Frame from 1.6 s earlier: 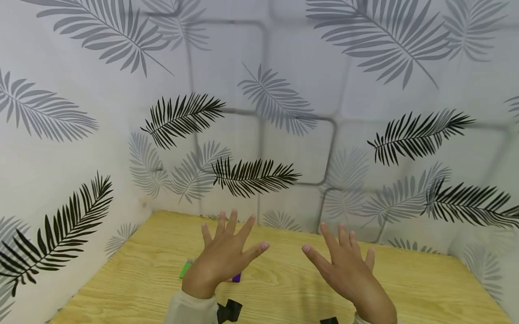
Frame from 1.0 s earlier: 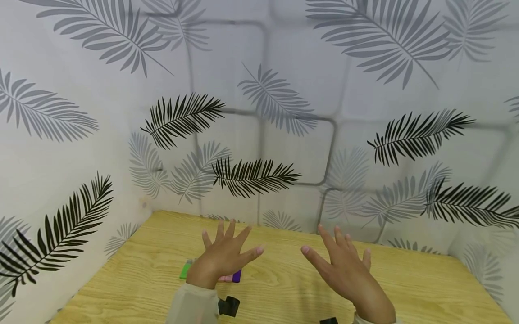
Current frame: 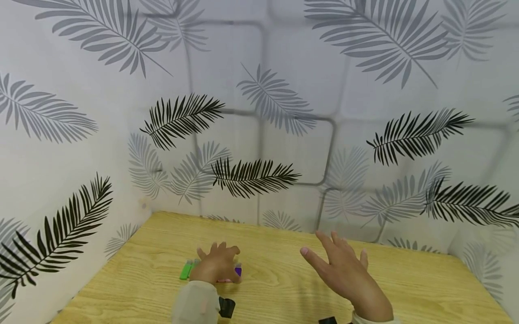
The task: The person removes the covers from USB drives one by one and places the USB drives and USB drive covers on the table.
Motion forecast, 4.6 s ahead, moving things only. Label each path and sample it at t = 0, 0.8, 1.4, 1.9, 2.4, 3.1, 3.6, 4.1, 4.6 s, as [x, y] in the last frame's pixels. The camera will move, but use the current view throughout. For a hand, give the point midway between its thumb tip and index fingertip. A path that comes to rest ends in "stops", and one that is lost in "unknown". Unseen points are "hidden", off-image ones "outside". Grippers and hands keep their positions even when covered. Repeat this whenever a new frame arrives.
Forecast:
purple USB drive: [238, 272] [239, 272] [243, 261] [252, 247] [261, 242] [276, 247] [284, 254] [282, 251] [290, 248]
clear USB drive cover: hidden hidden hidden [252, 236] [264, 230] [282, 236] [294, 246] [294, 247] hidden
left hand: [244, 257] [242, 266] [248, 253] [258, 239] [267, 233] [281, 240] [290, 246] [286, 242] [292, 244]
right hand: [306, 233] [305, 234] [304, 236] [303, 236] [300, 243] [292, 234] [291, 240] [291, 242] [300, 245]

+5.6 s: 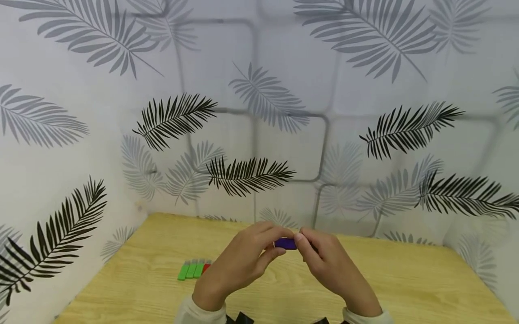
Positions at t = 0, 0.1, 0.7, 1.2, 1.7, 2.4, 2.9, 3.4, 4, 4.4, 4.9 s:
purple USB drive: [285, 244] [285, 243] [285, 243] [286, 243] [284, 242] [281, 242] [281, 244] [281, 244] [277, 249] [267, 252] [250, 262]
clear USB drive cover: hidden hidden hidden hidden hidden hidden hidden [290, 239] [298, 235] [313, 232] hidden
left hand: [289, 240] [290, 239] [289, 239] [290, 238] [287, 239] [285, 241] [282, 244] [282, 243] [277, 243] [268, 243] [255, 247]
right hand: [298, 240] [298, 238] [297, 237] [300, 235] [300, 236] [288, 231] [287, 236] [288, 232] [294, 229] [308, 227] [329, 228]

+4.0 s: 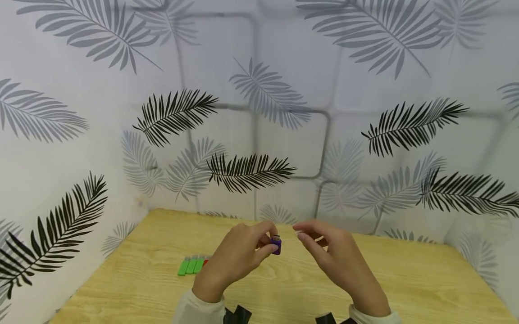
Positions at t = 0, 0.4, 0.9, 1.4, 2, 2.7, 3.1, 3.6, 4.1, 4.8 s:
purple USB drive: [277, 246] [267, 249] [250, 258] [243, 269] [240, 269] stops
clear USB drive cover: [298, 232] [313, 230] hidden hidden hidden hidden hidden hidden hidden hidden
left hand: [277, 240] [268, 240] [255, 244] [249, 252] [246, 250] [243, 252] [243, 253] [242, 254] [242, 255] [232, 251]
right hand: [294, 227] [308, 225] [330, 225] [334, 237] [342, 243] [351, 253] [354, 263] stops

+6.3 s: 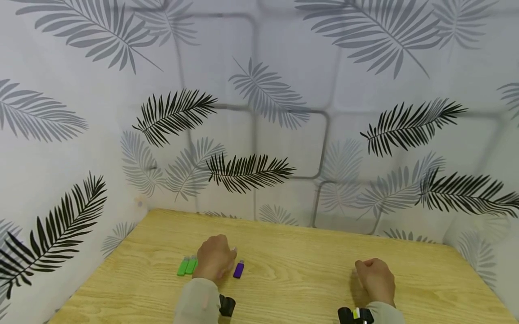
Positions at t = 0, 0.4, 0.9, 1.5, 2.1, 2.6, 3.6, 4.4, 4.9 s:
pink USB drive: [233, 255] [237, 244] [245, 241] [257, 236] [267, 249] [268, 251] [271, 248] [273, 242] [275, 243]
clear USB drive cover: [236, 249] [239, 241] [248, 238] [260, 233] [276, 248] [278, 250] hidden hidden hidden
left hand: [237, 248] [239, 242] [249, 238] [260, 234] [269, 242] [272, 244] [277, 242] [280, 239] [282, 238]
right hand: [354, 256] [345, 240] [322, 231] [300, 227] [280, 244] [278, 246] [278, 248] [286, 239] [288, 238]

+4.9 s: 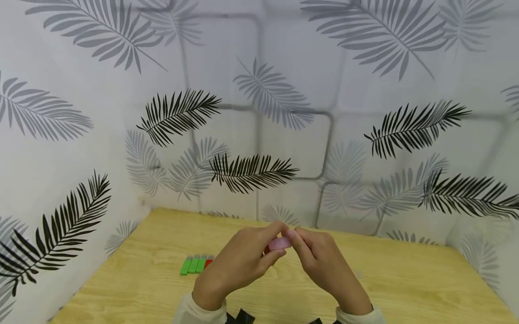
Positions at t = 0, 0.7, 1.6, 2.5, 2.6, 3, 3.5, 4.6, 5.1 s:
pink USB drive: [279, 243] [279, 244] [280, 244] [276, 243] [276, 243] [276, 242] [278, 245] [246, 240] [237, 245]
clear USB drive cover: hidden hidden hidden [288, 237] [289, 237] [292, 236] [291, 239] [319, 239] [341, 251]
left hand: [286, 239] [287, 239] [288, 238] [281, 240] [280, 239] [281, 240] [283, 243] [251, 238] [243, 241]
right hand: [292, 238] [294, 239] [295, 239] [285, 230] [285, 229] [289, 229] [287, 232] [315, 233] [334, 238]

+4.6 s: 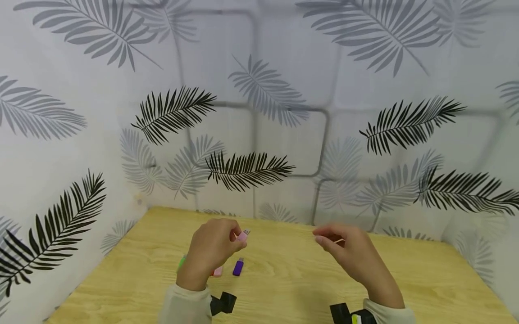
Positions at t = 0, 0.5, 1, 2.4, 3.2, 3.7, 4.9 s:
pink USB drive: [242, 238] [233, 243] [233, 249] [234, 262] [234, 266] stops
clear USB drive cover: [315, 236] [337, 248] [355, 258] [359, 278] [358, 278] [358, 277] hidden
left hand: [247, 235] [239, 239] [236, 246] [238, 259] [239, 258] [232, 254] [226, 257]
right hand: [311, 230] [330, 235] [350, 250] [355, 269] [355, 272] [356, 269] [353, 264]

